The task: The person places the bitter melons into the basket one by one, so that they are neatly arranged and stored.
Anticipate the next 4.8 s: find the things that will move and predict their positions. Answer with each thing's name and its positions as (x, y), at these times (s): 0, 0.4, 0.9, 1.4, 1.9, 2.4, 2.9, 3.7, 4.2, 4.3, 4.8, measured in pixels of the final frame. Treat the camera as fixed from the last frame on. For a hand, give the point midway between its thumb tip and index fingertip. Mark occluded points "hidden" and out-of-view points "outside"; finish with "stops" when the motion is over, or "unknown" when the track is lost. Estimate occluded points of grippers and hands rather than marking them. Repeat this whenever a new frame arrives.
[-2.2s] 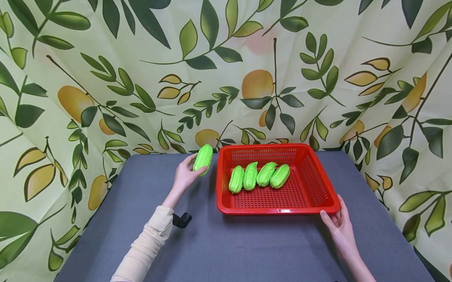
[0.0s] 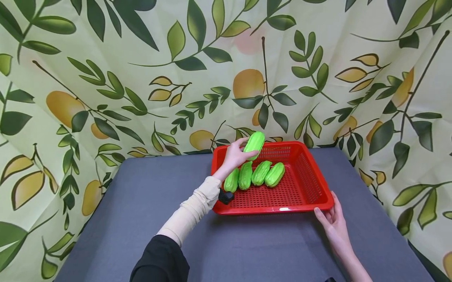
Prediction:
green bitter melon: (254, 146) (268, 150) (274, 154) (285, 162) (289, 166) (291, 166) (291, 176) stops
left hand: (257, 145) (271, 150) (278, 153) (289, 162) (292, 166) (297, 168) (296, 170) (295, 161) (282, 152) (278, 152) (253, 151)

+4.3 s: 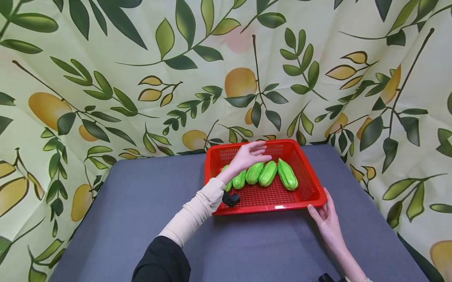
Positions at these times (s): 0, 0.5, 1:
left hand: (270, 150) (246, 150) (211, 152)

